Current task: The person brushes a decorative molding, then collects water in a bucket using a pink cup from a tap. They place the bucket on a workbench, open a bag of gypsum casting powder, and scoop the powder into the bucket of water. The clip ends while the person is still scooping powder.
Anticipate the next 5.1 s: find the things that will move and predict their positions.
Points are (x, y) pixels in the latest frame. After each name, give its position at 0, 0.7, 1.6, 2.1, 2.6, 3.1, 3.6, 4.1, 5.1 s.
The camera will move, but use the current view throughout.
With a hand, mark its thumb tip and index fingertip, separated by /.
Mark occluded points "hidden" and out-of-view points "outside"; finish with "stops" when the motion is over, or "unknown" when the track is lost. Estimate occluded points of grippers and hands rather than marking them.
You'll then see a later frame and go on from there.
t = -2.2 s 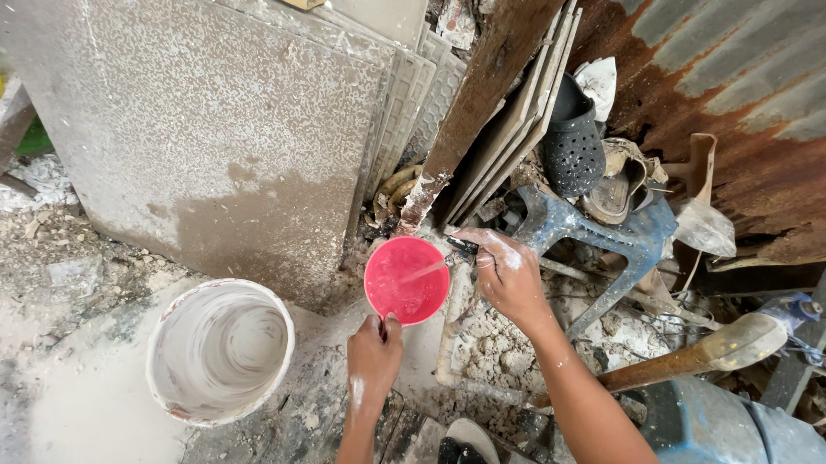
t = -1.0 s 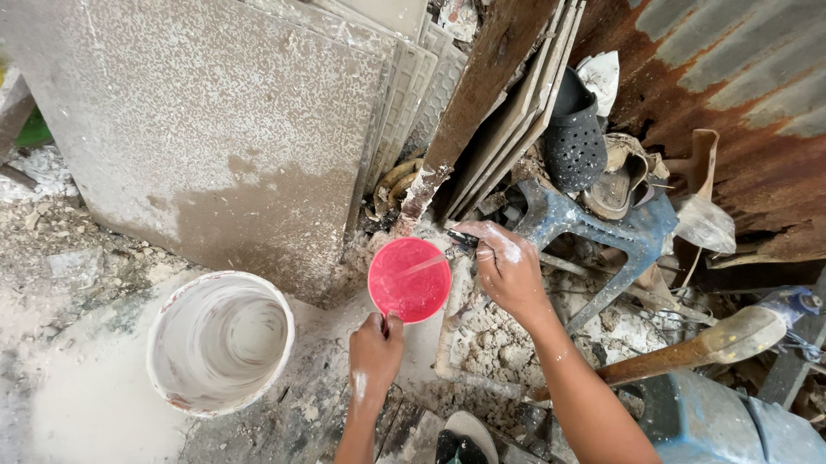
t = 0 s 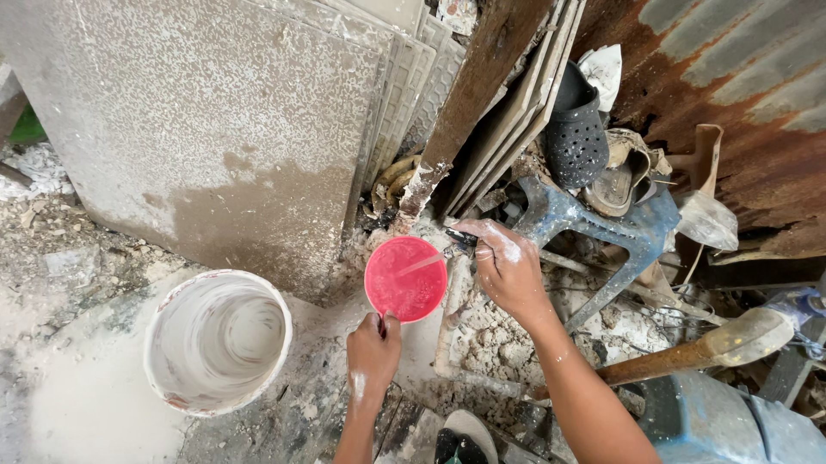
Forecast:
pink plastic cup: (405, 278) (406, 278) (397, 277) (270, 308) (235, 331) (206, 319) (252, 172) outside outside
left hand: (389, 317)/(390, 335) (390, 314)/(388, 333) (377, 315)/(373, 335) (251, 357)/(255, 376) (244, 359)/(230, 374) (234, 368)/(218, 367) (249, 254)/(243, 233) outside (176, 403)/(186, 418)
right hand: (485, 240)/(459, 225) (485, 238)/(458, 225) (498, 250)/(485, 266) (414, 318)/(412, 329) (360, 346)/(349, 348) (395, 334)/(383, 333) (426, 327)/(415, 316) (415, 350)/(406, 344) (220, 283)/(239, 275)

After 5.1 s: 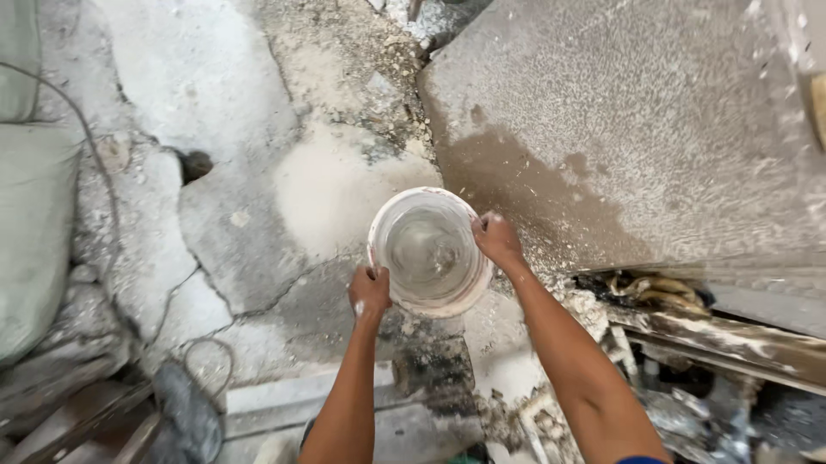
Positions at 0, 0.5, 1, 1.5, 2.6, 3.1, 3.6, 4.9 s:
plaster-coated white bucket: (430, 251) hidden hidden hidden hidden hidden hidden outside
left hand: (384, 258)/(377, 270) outside unknown
right hand: (468, 216)/(477, 220) (579, 76)/(599, 134) unknown

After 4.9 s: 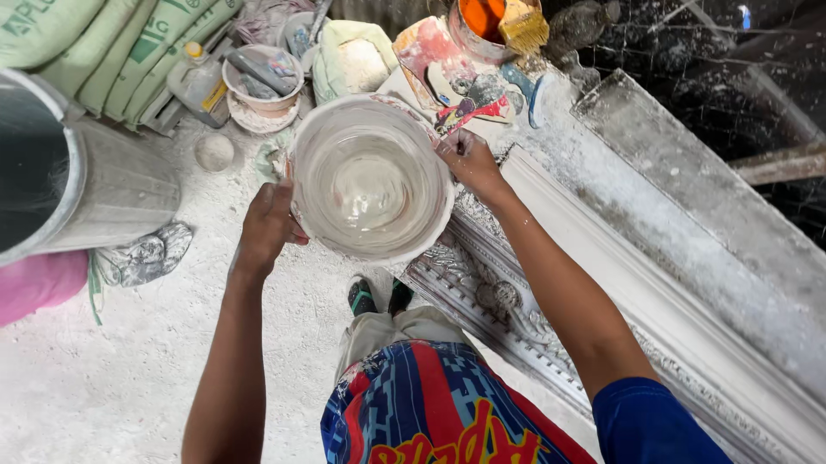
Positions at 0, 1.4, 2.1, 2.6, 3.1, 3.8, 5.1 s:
long gray decorative mold: (542, 329) (664, 416) (636, 321) stops
red-handled putty knife: (475, 106) (475, 106) (475, 106) (457, 120) (466, 105) (450, 52) (474, 38)
blue curved scraper: (527, 90) (527, 90) (527, 90) (527, 90) (527, 90) (527, 90) (514, 54)
white curved scraper: (447, 82) (447, 82) (447, 82) (447, 82) (460, 71) (445, 35) (451, 40)
left hand: (284, 186)/(295, 192) (440, 287)/(433, 269) (260, 239)/(257, 229) (277, 97)/(283, 98) (330, 83)/(334, 89) (360, 79)/(362, 80) (353, 73)/(350, 70)
right hand: (440, 142)/(444, 150) (447, 267)/(446, 257) (489, 200)/(486, 182) (479, 120)/(471, 81) (474, 137)/(491, 82) (461, 106)/(479, 82) (522, 91)/(521, 97)

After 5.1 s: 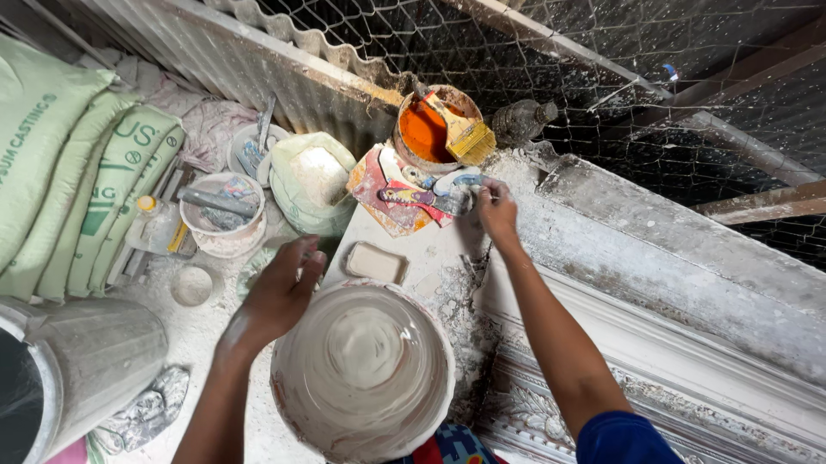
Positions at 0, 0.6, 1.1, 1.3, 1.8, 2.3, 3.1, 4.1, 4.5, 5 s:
plaster-coated white bucket: (363, 370) (362, 368) (363, 368) (361, 371) (363, 371) (362, 366) (438, 252) (422, 277) stops
blue curved scraper: (465, 182) (486, 201) (486, 201) (486, 201) (486, 201) (486, 201) hidden hidden hidden hidden
rectangular white scoop: (376, 263) (377, 262) (386, 250) (469, 208) (525, 186) (522, 183) (522, 183) (522, 183) (522, 183) hidden
left hand: (316, 259)/(311, 244) (249, 340)/(279, 344) (246, 319)/(264, 310) (247, 318)/(267, 308) (256, 333)/(271, 331) (293, 358)/(278, 380) (374, 223)/(358, 230) (296, 353)/(287, 334) (200, 381)/(227, 346) outside
right hand: (478, 185)/(478, 186) (406, 287)/(402, 268) (412, 271)/(409, 258) (485, 238)/(492, 227) (520, 202)/(546, 187) (420, 318)/(431, 312) (500, 215)/(511, 226) (364, 347)/(362, 324) (311, 379)/(312, 351) (41, 303)/(68, 300)

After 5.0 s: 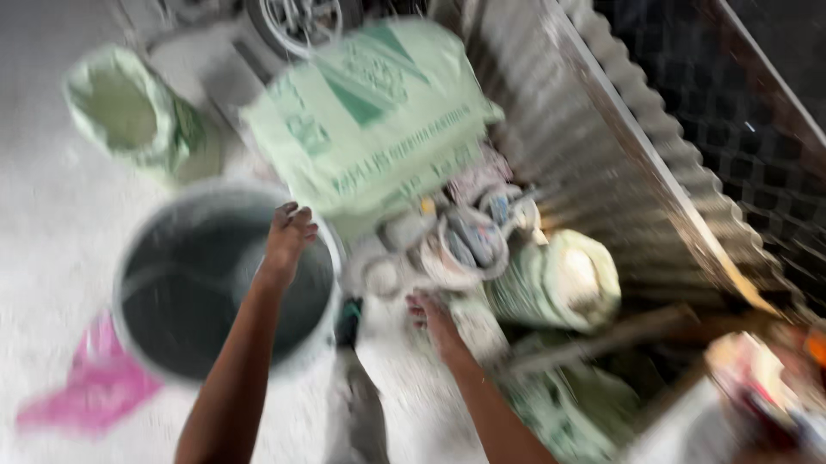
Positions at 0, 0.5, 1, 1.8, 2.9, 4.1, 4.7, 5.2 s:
green gypsum powder bag: (368, 103) (378, 162) (388, 179) (471, 399) (319, 423) (309, 419) stops
left hand: (308, 203)/(300, 196) (286, 112)/(278, 138) (333, 150)/(332, 169) (422, 418)/(420, 385) outside outside/(228, 459) outside outside
right hand: (414, 283)/(405, 282) (336, 182)/(341, 205) (404, 214)/(398, 234) outside/(569, 455) (285, 453)/(283, 451) (235, 463)/outside outside (271, 459)/outside

